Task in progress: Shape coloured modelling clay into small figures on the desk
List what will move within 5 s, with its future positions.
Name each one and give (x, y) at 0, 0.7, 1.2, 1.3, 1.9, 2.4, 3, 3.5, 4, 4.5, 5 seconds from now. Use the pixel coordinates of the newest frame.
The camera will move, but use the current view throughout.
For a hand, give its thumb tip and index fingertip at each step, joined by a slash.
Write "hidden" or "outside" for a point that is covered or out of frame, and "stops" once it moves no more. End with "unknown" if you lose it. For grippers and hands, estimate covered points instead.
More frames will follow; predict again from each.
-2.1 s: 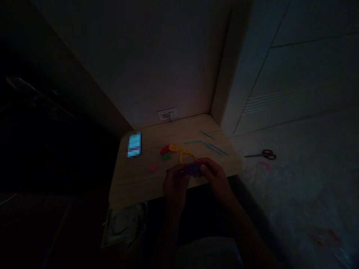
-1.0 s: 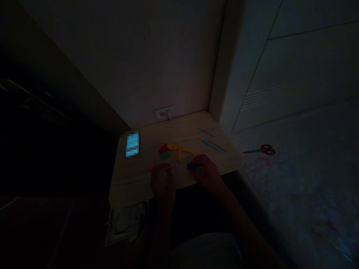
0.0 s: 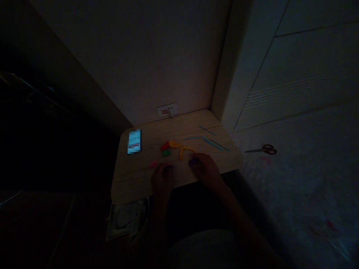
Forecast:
small purple clay piece: (169, 168) hidden hidden hidden hidden hidden hidden hidden (187, 177) stops
left hand: (171, 168)/(171, 166) (182, 168)/(178, 166) (180, 168)/(173, 163) (181, 169)/(173, 165) (178, 167)/(174, 164) (186, 171)/(185, 168) (185, 171)/(188, 171) (188, 175)/(188, 172) (185, 173)/(188, 172) (187, 175)/(188, 173) (186, 173)/(191, 174)
right hand: (194, 166)/(191, 156) (202, 160)/(202, 150) (206, 157)/(205, 152) (207, 157)/(205, 152) (203, 158)/(200, 156) (185, 177)/(179, 168) (188, 173)/(184, 170) (188, 174)/(182, 171) (187, 175)/(180, 171) (187, 177)/(179, 170) (186, 178)/(182, 174)

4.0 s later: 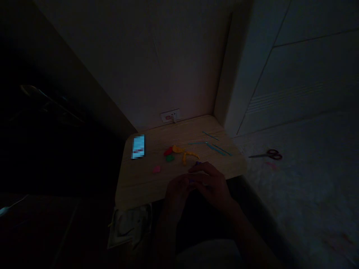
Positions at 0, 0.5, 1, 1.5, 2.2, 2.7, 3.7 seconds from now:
right hand: (192, 181)/(185, 177) (191, 183)/(183, 176) (191, 183)/(187, 180) (195, 179)/(191, 171) (200, 172)/(195, 171) (202, 170)/(196, 170) (202, 169)/(196, 170)

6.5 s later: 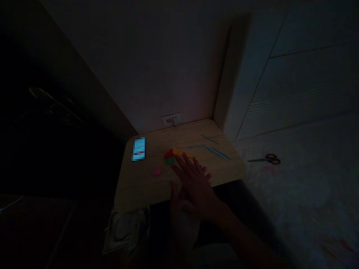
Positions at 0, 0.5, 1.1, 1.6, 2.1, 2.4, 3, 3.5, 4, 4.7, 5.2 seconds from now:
purple clay cluster: (198, 168) (198, 168) (198, 168) (198, 168) (198, 168) (197, 168) (199, 170) (195, 173) (195, 177) (193, 176) (191, 173)
small purple clay piece: hidden hidden hidden (187, 184) (186, 183) (184, 183) (186, 180) (185, 177) (188, 180) hidden hidden
left hand: (174, 181)/(195, 165) (185, 183)/(197, 164) (187, 182)/(198, 166) (189, 180)/(191, 171) (189, 179)/(185, 171) (186, 181)/(186, 178) (185, 179)/(181, 176) (186, 179)/(181, 176) (187, 181)/(185, 178) (188, 182)/(186, 182) (186, 181)/(184, 180)
right hand: (170, 207)/(171, 164) (165, 213)/(165, 168) (164, 208)/(163, 174) (215, 167)/(207, 159) (198, 172)/(199, 160) (198, 173)/(196, 165) (196, 176)/(197, 164) (194, 180)/(193, 164) (191, 185)/(189, 171) (190, 184)/(188, 175) (192, 179)/(193, 169)

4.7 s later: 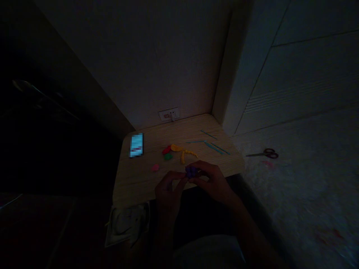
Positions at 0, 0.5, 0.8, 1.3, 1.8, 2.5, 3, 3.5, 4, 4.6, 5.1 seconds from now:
left hand: (186, 177)/(184, 178) (184, 177)/(182, 175) (183, 178)/(180, 180) (184, 178)/(173, 167) (186, 180)/(183, 169) (183, 179)/(177, 166) (185, 178)/(176, 167) (184, 176)/(177, 175) (179, 177)/(177, 171) (167, 166)/(164, 160) (169, 159)/(167, 153)
right hand: (188, 179)/(186, 170) (190, 174)/(192, 164) (189, 175)/(186, 165) (190, 169)/(185, 169) (191, 169)/(187, 172) (187, 175)/(186, 163) (188, 178)/(187, 161) (185, 181)/(185, 169) (189, 171)/(190, 164) (192, 172)/(193, 164) (197, 168)/(195, 164)

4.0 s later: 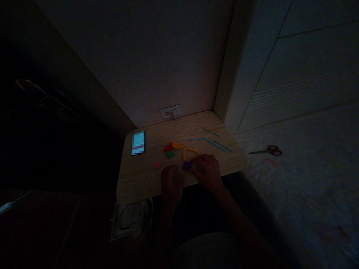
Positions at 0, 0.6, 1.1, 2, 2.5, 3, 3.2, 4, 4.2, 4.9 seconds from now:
green clay lump: (169, 155) (169, 155) (172, 154) (194, 173) (194, 179) (193, 177) (164, 175) (170, 158) (170, 159) (170, 161)
small green clay piece: hidden hidden hidden hidden hidden hidden (237, 152) (212, 155) (208, 157) (192, 168)
left hand: (181, 174)/(179, 168) (169, 164)/(166, 158) (170, 156)/(169, 151) (189, 174)/(192, 174) (190, 173)/(192, 182) (187, 174)/(189, 181) (168, 168)/(172, 176) (170, 158)/(172, 155) (171, 160)/(173, 155) (189, 167)/(189, 165)
right hand: (191, 168)/(191, 161) (194, 170)/(194, 162) (199, 165)/(196, 162) (191, 177)/(186, 170) (189, 178)/(186, 178) (188, 177)/(185, 178) (229, 149)/(227, 149) (213, 154)/(208, 152) (210, 156)/(203, 153) (193, 167)/(192, 168)

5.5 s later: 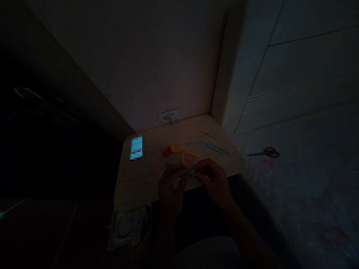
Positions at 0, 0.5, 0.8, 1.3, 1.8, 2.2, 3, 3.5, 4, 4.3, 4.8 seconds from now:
small green clay piece: (192, 172) (189, 174) (190, 174) (189, 176) (187, 173) (189, 174) (190, 172) (189, 175) (186, 176) (187, 177) (188, 180)
left hand: (188, 173)/(190, 171) (186, 173)/(184, 171) (186, 175)/(189, 171) (189, 175)/(190, 175) (185, 173)/(181, 170) (190, 175)/(189, 173) (192, 178)/(184, 167) (192, 178)/(189, 172) (188, 177)/(187, 180) (187, 176)/(187, 183) (191, 180)/(191, 175)
right hand: (191, 172)/(194, 170) (192, 172)/(191, 175) (193, 171)/(192, 175) (192, 174)/(194, 174) (190, 175)/(192, 174) (190, 174)/(193, 173) (194, 168)/(197, 171) (191, 172)/(195, 175) (189, 176)/(188, 171) (189, 179)/(188, 174) (188, 177)/(191, 184)

